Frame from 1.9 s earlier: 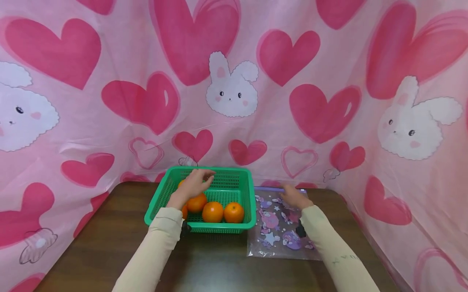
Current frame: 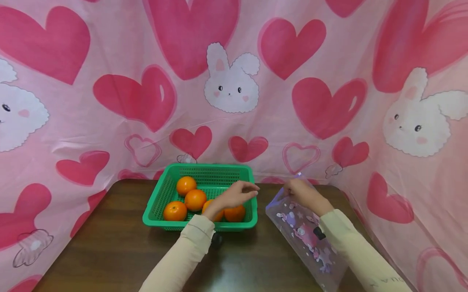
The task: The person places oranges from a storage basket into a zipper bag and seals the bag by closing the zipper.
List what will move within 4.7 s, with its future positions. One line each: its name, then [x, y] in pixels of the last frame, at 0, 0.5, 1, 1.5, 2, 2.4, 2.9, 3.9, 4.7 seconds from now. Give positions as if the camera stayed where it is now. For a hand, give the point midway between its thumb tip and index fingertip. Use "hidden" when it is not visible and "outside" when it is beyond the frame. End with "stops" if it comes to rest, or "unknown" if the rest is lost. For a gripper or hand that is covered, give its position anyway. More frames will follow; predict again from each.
clear zipper bag with purple print: [303, 230] [294, 227] [288, 227] [288, 225] [285, 222] [287, 219] [288, 208] [290, 207] [289, 204]
right hand: [291, 198] [275, 202] [269, 203] [270, 189] [275, 190] [279, 191] [295, 188] [297, 185] [288, 186]

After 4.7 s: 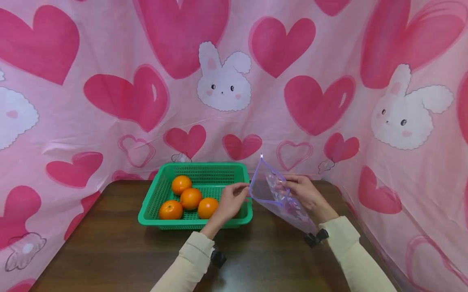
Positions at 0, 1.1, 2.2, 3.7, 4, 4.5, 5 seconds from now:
orange: [230, 207] [230, 207] [230, 206] [234, 202] [234, 200] [234, 194] [236, 188]
left hand: [251, 188] [239, 196] [239, 205] [239, 202] [240, 199] [239, 193] [240, 184]

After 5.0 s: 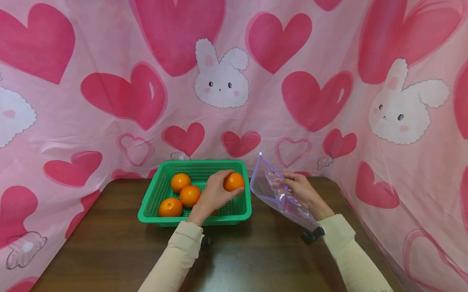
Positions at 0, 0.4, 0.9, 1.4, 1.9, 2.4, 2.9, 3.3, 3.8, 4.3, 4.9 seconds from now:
orange: [234, 183] [236, 179] [242, 175] [247, 177] [252, 177] [256, 179] [257, 182] [258, 183] [266, 197] [275, 199] [283, 202]
left hand: [239, 181] [242, 176] [248, 175] [253, 177] [259, 178] [263, 180] [264, 182] [265, 182] [263, 181] [251, 178] [237, 180]
right hand: [280, 179] [279, 179] [278, 180] [276, 179] [275, 179] [274, 179] [274, 178] [274, 178] [277, 178] [281, 175] [288, 169]

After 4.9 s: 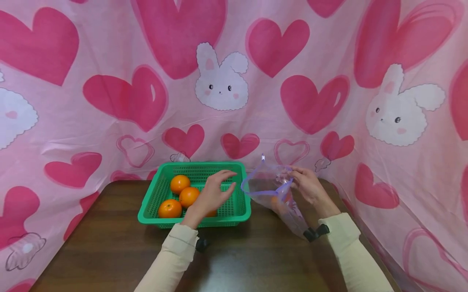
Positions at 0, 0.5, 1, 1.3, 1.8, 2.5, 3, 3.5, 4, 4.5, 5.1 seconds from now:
orange: [208, 209] [208, 209] [208, 209] [208, 209] [206, 207] [208, 205] [210, 203] [211, 198] [214, 189] [220, 179] [228, 172]
left hand: [237, 181] [226, 187] [214, 196] [211, 200] [210, 203] [211, 205] [212, 203] [214, 198] [217, 189] [222, 179] [229, 172]

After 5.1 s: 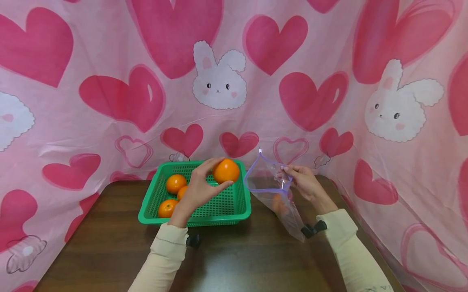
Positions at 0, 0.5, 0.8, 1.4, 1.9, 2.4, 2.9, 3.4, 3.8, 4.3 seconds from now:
orange: [227, 172] [233, 171] [237, 171] [246, 169] [252, 172] [256, 173] [260, 174] [263, 175] [265, 176] [267, 177]
left hand: [228, 171] [236, 171] [241, 170] [250, 169] [258, 172] [261, 174] [265, 175] [269, 175] [269, 175] [273, 177]

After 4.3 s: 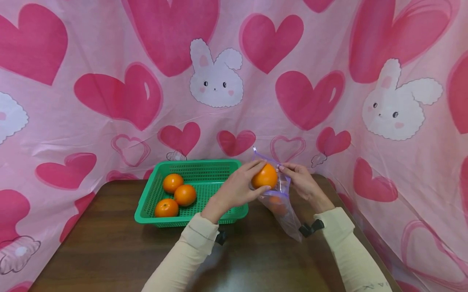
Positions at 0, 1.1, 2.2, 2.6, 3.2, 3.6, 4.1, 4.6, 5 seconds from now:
orange: [278, 205] hidden [278, 222] [274, 222] [278, 223] stops
orange: [264, 177] [268, 202] [266, 201] [264, 201] [267, 203] stops
left hand: [270, 177] [269, 180] [210, 180] [186, 187] [172, 196] [173, 201] [173, 204] stops
right hand: [279, 169] [281, 167] [286, 160] [286, 162] stops

